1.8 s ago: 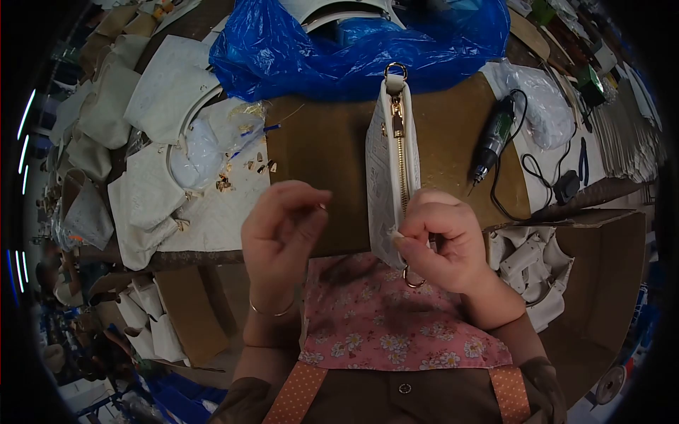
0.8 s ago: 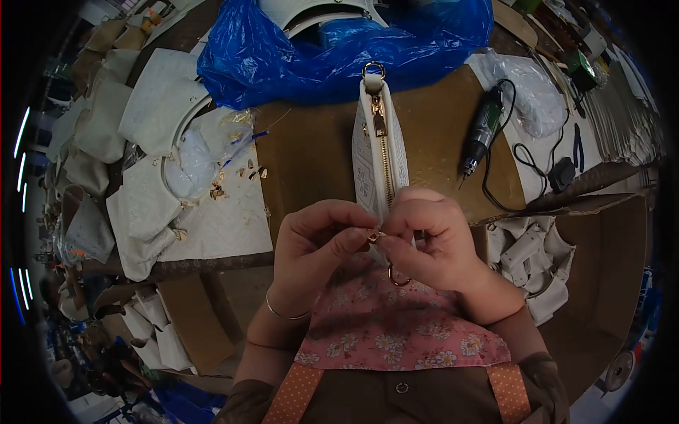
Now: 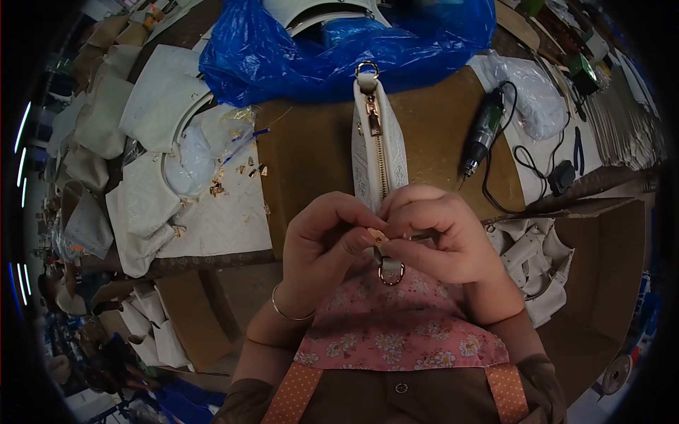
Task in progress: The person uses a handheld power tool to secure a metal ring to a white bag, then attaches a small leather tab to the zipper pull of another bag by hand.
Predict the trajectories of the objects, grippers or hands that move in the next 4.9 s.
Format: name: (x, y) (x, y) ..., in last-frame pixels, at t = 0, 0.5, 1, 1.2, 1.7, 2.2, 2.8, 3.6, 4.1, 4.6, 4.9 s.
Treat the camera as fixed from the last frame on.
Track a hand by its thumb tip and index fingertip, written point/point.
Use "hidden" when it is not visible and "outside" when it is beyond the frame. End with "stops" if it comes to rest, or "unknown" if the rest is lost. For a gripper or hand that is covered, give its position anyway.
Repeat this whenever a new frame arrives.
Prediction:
white patterned zipper handbag: (379, 157) (360, 158) (463, 110) (482, 114) stops
white zipper handbag: (163, 100) (163, 100) (163, 100) (163, 100) (164, 103) (162, 99) (363, 163) (365, 154) stops
small gold zipper end clip: (376, 235) hidden hidden hidden hidden hidden hidden hidden (549, 136) stops
left hand: (375, 236)/(374, 226) (361, 237)/(363, 208) (328, 226)/(329, 210) (292, 219)/(293, 204) (173, 160)/(163, 145) (141, 137)/(144, 123) (361, 267)/(357, 250) (369, 237)/(380, 211) (368, 246)/(375, 226) (356, 242)/(362, 224) (352, 239)/(358, 226)
right hand: (395, 254)/(399, 249) (370, 279)/(378, 218) (488, 153)/(490, 109) (513, 155)/(511, 114) (540, 228)/(590, 206) (408, 303)/(450, 269) (364, 273)/(364, 225) (386, 235)/(393, 225) (385, 239)/(385, 232) (383, 235)/(369, 229) (377, 241)/(371, 232)

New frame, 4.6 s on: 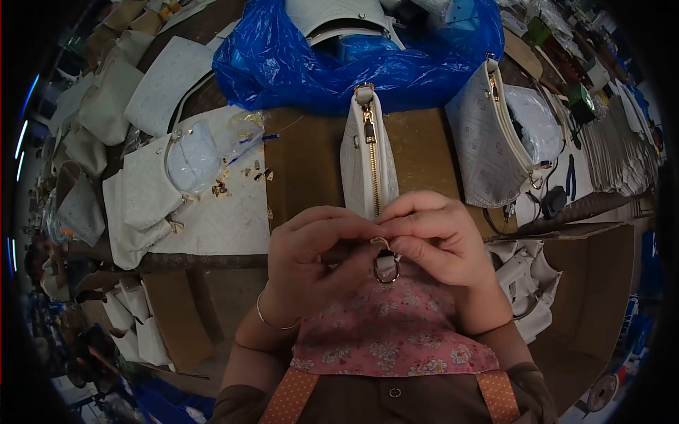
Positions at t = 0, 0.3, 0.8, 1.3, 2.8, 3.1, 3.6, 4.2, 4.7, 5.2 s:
white zipper handbag: (368, 164) (369, 167) (357, 181) (357, 176) (384, 163) (386, 165) (387, 162) (386, 161) (395, 169) (443, 135)
white zipper handbag: (149, 183) (149, 183) (149, 183) (149, 183) (149, 183) (149, 183) (149, 183) (149, 183) (143, 184) (127, 194)
small gold zipper end clip: hidden hidden (244, 173) (284, 189) (383, 237) (383, 236) (385, 239) (387, 242) (472, 201) (494, 146)
left hand: (369, 250)/(377, 232) (365, 246)/(373, 234) (241, 185)/(240, 177) (279, 192)/(281, 179) (377, 238)/(381, 231) (378, 240)/(381, 233) (379, 240)/(383, 232) (383, 242)/(387, 235) (195, 174)/(172, 153) (117, 225)/(111, 227)
right hand: (394, 244)/(382, 237) (387, 250)/(383, 241) (380, 246)/(387, 248) (376, 244)/(385, 248) (398, 249)/(405, 247) (399, 250)/(407, 248) (403, 252)/(397, 246) (395, 252)/(394, 246) (442, 225)/(449, 198) (492, 197)/(542, 176)

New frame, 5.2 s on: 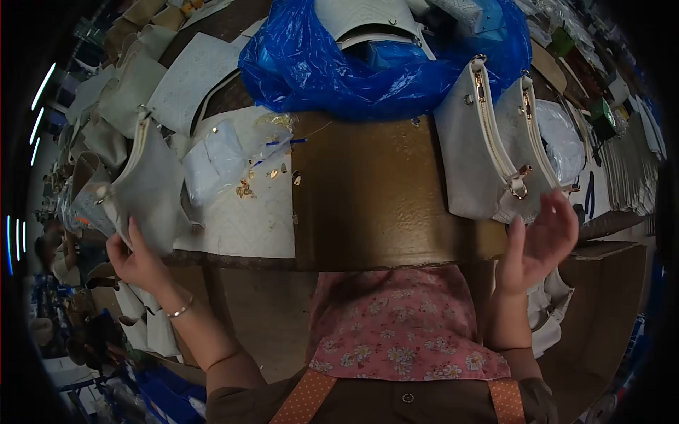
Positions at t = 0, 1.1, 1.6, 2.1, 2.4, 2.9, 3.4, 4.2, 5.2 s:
white zipper handbag: (146, 189) (423, 205) (426, 200) (423, 201) (419, 201) (409, 210) (406, 207) (406, 199) (412, 199)
small gold zipper end clip: hidden hidden hidden hidden hidden (280, 176) (327, 211) (389, 279) (400, 280)
left hand: (136, 222)/(131, 224) (397, 292)/(412, 264) (407, 283)/(405, 274) (385, 288)/(397, 276) (390, 287)/(397, 273) (283, 181)/(281, 169) (320, 215)/(327, 207) (381, 275)/(392, 268) (400, 281)/(405, 272)
right hand: (518, 220)/(567, 203) (416, 290)/(422, 275) (417, 298)/(414, 279) (416, 285)/(407, 273) (409, 288)/(405, 277) (408, 293)/(410, 287) (405, 286)/(407, 286) (404, 291)/(407, 285) (410, 295)/(411, 284)

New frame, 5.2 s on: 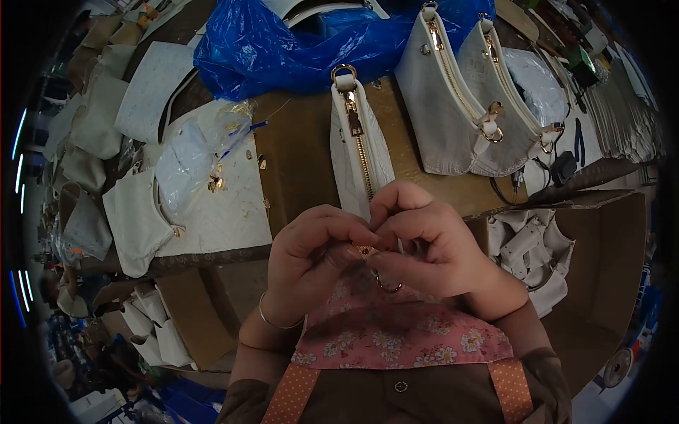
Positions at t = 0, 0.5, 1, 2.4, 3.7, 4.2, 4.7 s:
white zipper handbag: (361, 157) (355, 152) (368, 108) (377, 105) stops
white zipper handbag: (140, 210) (140, 210) (136, 215) (277, 186) (288, 173) (295, 173) (288, 174)
small gold zipper end clip: (364, 250) (354, 244) (412, 134) (417, 114) stops
left hand: (364, 251)/(368, 240) (357, 250)/(364, 227) (127, 226)/(108, 228) (311, 238)/(315, 229) (314, 271)/(315, 253) (308, 257)/(310, 250) (243, 157)/(240, 151)
right hand: (381, 265)/(379, 253) (368, 282)/(364, 249) (407, 153)/(394, 110) (347, 286)/(316, 229) (343, 255)/(329, 241) (344, 258)/(333, 246) (331, 257)/(337, 258)

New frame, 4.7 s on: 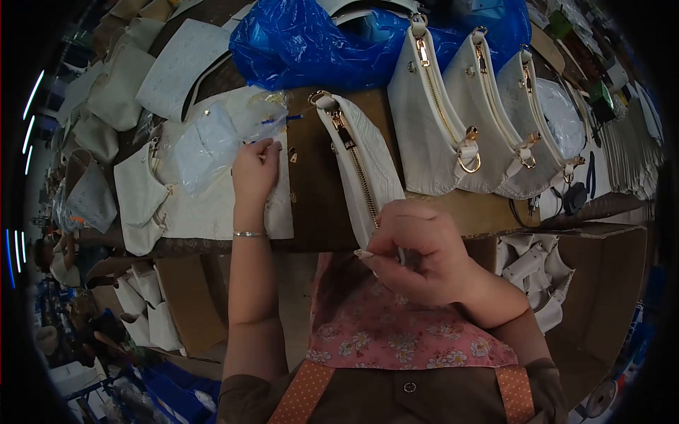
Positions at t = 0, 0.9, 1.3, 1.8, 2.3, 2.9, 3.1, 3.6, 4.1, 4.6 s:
white zipper handbag: (363, 170) (364, 165) (363, 163) (363, 162) (363, 162) (363, 162) (366, 164) (409, 115) stops
small gold zipper end clip: (265, 152) (366, 249) (365, 255) (367, 256) (367, 255) (367, 257) (364, 242) (399, 136) (442, 145) (442, 145)
left hand: (274, 147)/(270, 141) (356, 252)/(356, 234) (366, 261)/(361, 242) (366, 258)/(364, 241) (369, 258)/(367, 241) (371, 261)/(369, 244) (371, 270)/(369, 227) (389, 188)/(344, 118) (137, 184)/(116, 192) (129, 210)/(131, 217)
right hand: (375, 257)/(382, 258) (382, 256)/(387, 252) (384, 262)/(390, 258) (389, 267)/(389, 258) (387, 263)/(385, 257) (387, 264)/(380, 260) (383, 252)/(374, 247) (414, 245)/(443, 176) (311, 218)/(292, 177) (308, 218)/(291, 182)

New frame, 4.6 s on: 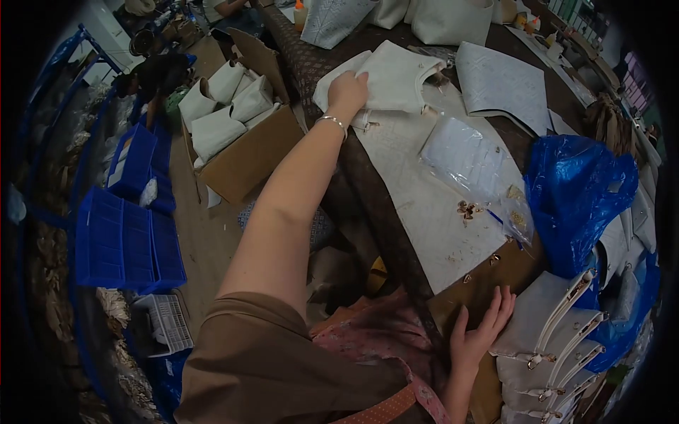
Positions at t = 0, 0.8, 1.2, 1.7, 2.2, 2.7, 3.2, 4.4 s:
white zipper handbag: (395, 79) (508, 280) (521, 286) (526, 301) (530, 293) stops
left hand: (370, 77)/(357, 79) (485, 333)/(501, 313) (488, 351)/(536, 319) (500, 362)/(535, 335) (509, 347)/(534, 337) (519, 345)/(526, 342) (508, 332)/(520, 329) (514, 340)/(528, 335)
right hand: (470, 310)/(499, 289) (484, 363)/(539, 333) (457, 334)/(519, 304) (484, 365)/(547, 332) (518, 344)/(525, 343) (516, 353)/(522, 350) (520, 347)/(523, 338) (519, 352)/(521, 343)

